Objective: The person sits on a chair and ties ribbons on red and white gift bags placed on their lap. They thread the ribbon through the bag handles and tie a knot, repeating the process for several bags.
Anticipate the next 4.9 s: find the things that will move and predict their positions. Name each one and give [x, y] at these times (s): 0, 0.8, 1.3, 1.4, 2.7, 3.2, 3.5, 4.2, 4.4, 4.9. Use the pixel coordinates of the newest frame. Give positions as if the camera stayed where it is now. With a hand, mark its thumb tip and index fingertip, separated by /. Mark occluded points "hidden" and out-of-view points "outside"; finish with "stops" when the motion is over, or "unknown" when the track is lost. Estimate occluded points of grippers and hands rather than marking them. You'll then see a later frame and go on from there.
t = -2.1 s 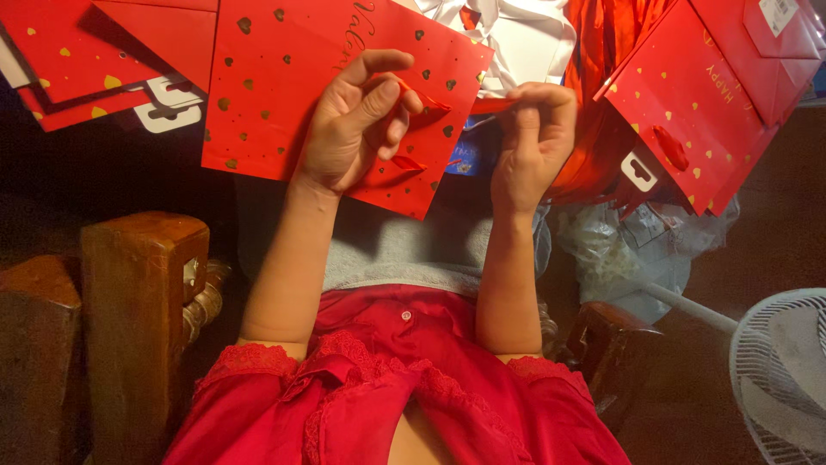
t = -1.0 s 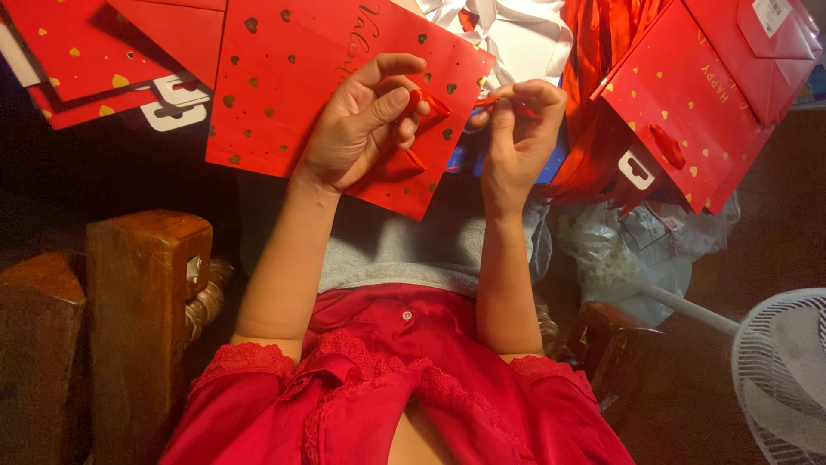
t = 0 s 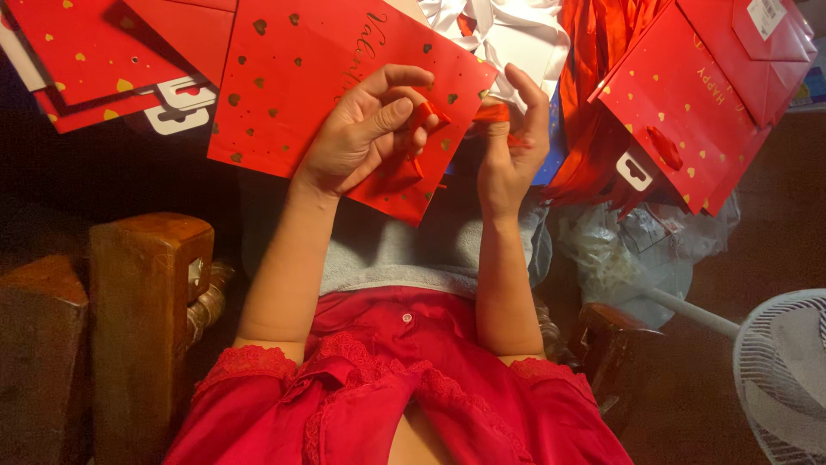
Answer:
red Valentine's gift bag with gold hearts: [338, 93] [345, 89] [342, 103] [342, 106] [348, 181] [365, 166] [382, 122] [369, 139] [373, 144] [403, 137]
red ribbon handle: [436, 119] [485, 118] [521, 123] [532, 125] [435, 224] [469, 169] [481, 149] [468, 164] [470, 168] [490, 158]
left hand: [403, 101]/[425, 80] [414, 103]/[433, 81] [449, 127]/[455, 101] [453, 134]/[455, 106] [395, 240]/[416, 220] outside [463, 229]/[471, 220] [472, 207]/[469, 164] [465, 197]/[460, 184] [479, 186]/[475, 178]
right hand: [494, 106]/[510, 76] [503, 108]/[485, 111] [557, 117]/[539, 112] [563, 121]/[548, 114] [483, 250]/[474, 236] [498, 229]/[504, 213] [485, 188]/[494, 154] [558, 245]/[553, 236] [542, 234]/[544, 227] [543, 225]/[538, 227]

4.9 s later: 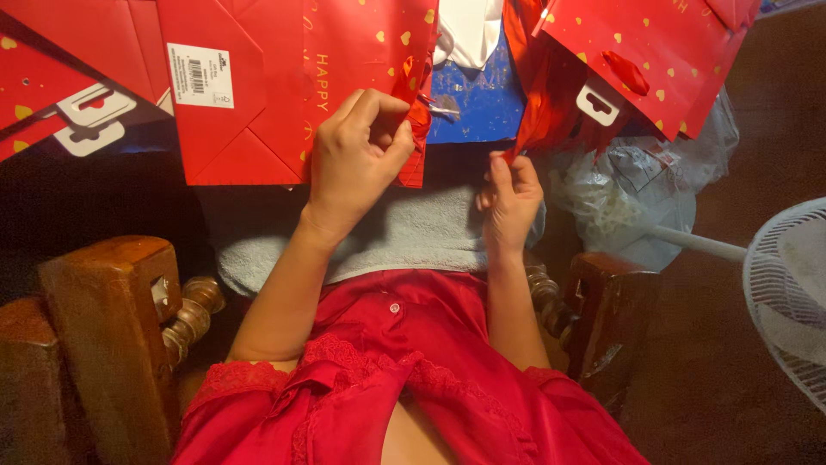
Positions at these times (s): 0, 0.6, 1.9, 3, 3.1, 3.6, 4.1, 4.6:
red Valentine's gift bag with gold hearts: [299, 75] [300, 85] [302, 79] [406, 55] [585, 52] [659, 65] stops
red ribbon handle: [407, 84] [401, 86] [399, 81] [547, 106] [659, 124] [642, 128] stops
red satin ribbon strip: [523, 129] [464, 133] [508, 157] stops
red and cream gift bag with fish picture: [110, 41] [110, 41] [110, 41] [110, 41] [110, 41] [110, 41] [222, 101] [269, 107]
white satin ribbon: hidden hidden hidden hidden hidden hidden [388, 146] [432, 125]
left hand: [406, 121]/[399, 113] [393, 127]/[390, 116] [392, 130]/[391, 108] [402, 223]/[421, 226] [408, 215]/[423, 210] [392, 180]/[397, 159] [333, 169]/[313, 138] [342, 136]/[342, 123]
right hand: [501, 161]/[498, 164] [443, 166]/[454, 156] [438, 113]/[440, 99] [518, 162]/[517, 165] [615, 154]/[616, 130] [551, 160]/[518, 140] [427, 167]/[421, 155] [443, 151]/[447, 146]

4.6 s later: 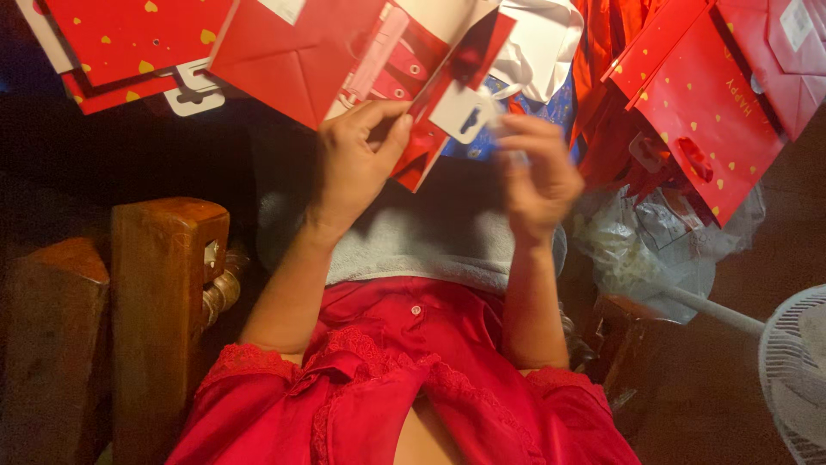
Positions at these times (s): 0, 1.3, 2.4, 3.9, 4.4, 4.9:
red and cream gift bag with fish picture: [355, 65] [398, 69] [402, 75] stops
white satin ribbon: [497, 119] [499, 130] [464, 136] [435, 148] [430, 147] [446, 132]
left hand: [406, 116]/[407, 104] [450, 136]/[446, 132] [457, 141]/[458, 117] [455, 138]/[443, 133] [456, 152]/[464, 131] [466, 144]/[464, 122]
right hand: [501, 147]/[505, 143] [459, 148]/[467, 139] [504, 132]/[504, 117] [468, 150]/[472, 122] [496, 137]/[484, 137] [471, 156]/[477, 147]

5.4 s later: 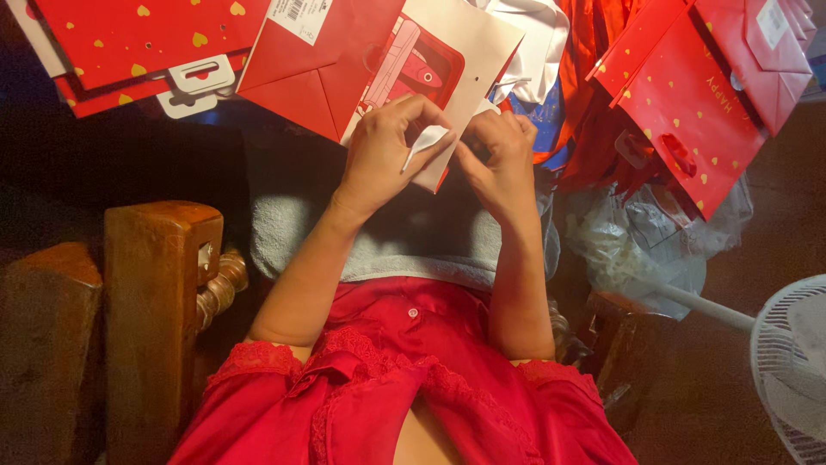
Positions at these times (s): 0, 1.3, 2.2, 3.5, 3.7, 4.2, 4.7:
white satin ribbon: [426, 139] [410, 114] [403, 94] [375, 84] [373, 80] [385, 86] [319, 109]
left hand: [454, 136]/[438, 129] [420, 105]/[426, 113] [430, 118]/[432, 110] [417, 102]/[427, 104] [422, 112]/[431, 103] [425, 127]/[427, 122] [194, 59]/[225, 47]
right hand: [452, 146]/[458, 132] [449, 160]/[453, 145] [453, 152]/[456, 139] [452, 156]/[462, 141] [452, 154]/[458, 139] [458, 139]/[464, 127] [451, 138]/[467, 113]

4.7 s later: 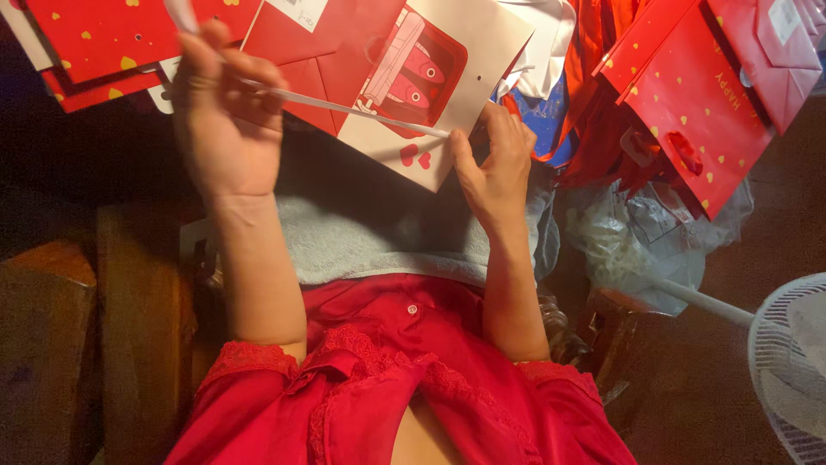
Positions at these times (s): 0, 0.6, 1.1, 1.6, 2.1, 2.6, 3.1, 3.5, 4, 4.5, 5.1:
white satin ribbon: [316, 103] [362, 124] [437, 110] [442, 122] [452, 109] [388, 96] [424, 63] [404, 64] [426, 74] [434, 75] [456, 92]
left hand: [185, 51]/[218, 39] [350, 76]/[364, 74] [464, 100]/[456, 102] [467, 97]/[453, 108] [448, 108]/[448, 137] [344, 42]/[373, 30] [359, 31]/[406, 31] [380, 39]/[420, 46] [391, 52]/[421, 65] [421, 66]/[446, 83] [474, 133]/[461, 84]
right hand: [453, 134]/[471, 108] [456, 138]/[499, 82] [456, 144]/[499, 81] [479, 146]/[475, 101] [484, 105]/[482, 90] [489, 100]/[488, 88] [512, 92]/[508, 93] [489, 104]/[490, 80] [513, 90]/[512, 93] [483, 116]/[489, 75] [494, 103]/[492, 97]

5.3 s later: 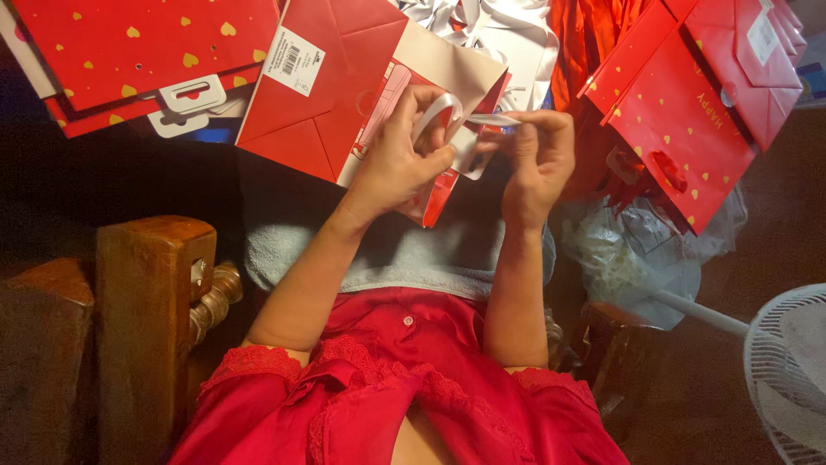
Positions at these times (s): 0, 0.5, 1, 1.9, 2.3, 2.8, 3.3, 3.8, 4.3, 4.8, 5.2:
red and cream gift bag with fish picture: [372, 101] [371, 102] [373, 99] [374, 102] [376, 103] [376, 112] [382, 122] [381, 139] [384, 186] [378, 174] [429, 158]
white satin ribbon: [449, 110] [445, 116] [459, 120] [450, 129] [458, 132] [470, 139] [483, 163] [452, 207] [430, 235] [431, 242] hidden
left hand: [452, 147]/[444, 101] [453, 151]/[449, 114] [458, 151]/[455, 119] [455, 153]/[450, 109] [459, 156]/[453, 110] [467, 169]/[461, 122] [450, 170]/[445, 163] [427, 248]/[429, 240] [404, 271]/[403, 264] [414, 272]/[420, 264] outside
right hand: [519, 126]/[521, 118] [466, 135]/[480, 102] [522, 119]/[520, 118] [475, 133]/[480, 120] [494, 121]/[497, 124] [527, 128]/[530, 126] [500, 171]/[504, 152] [419, 238]/[426, 221] [440, 278]/[525, 251] [437, 256]/[466, 226] [550, 217]/[556, 222]

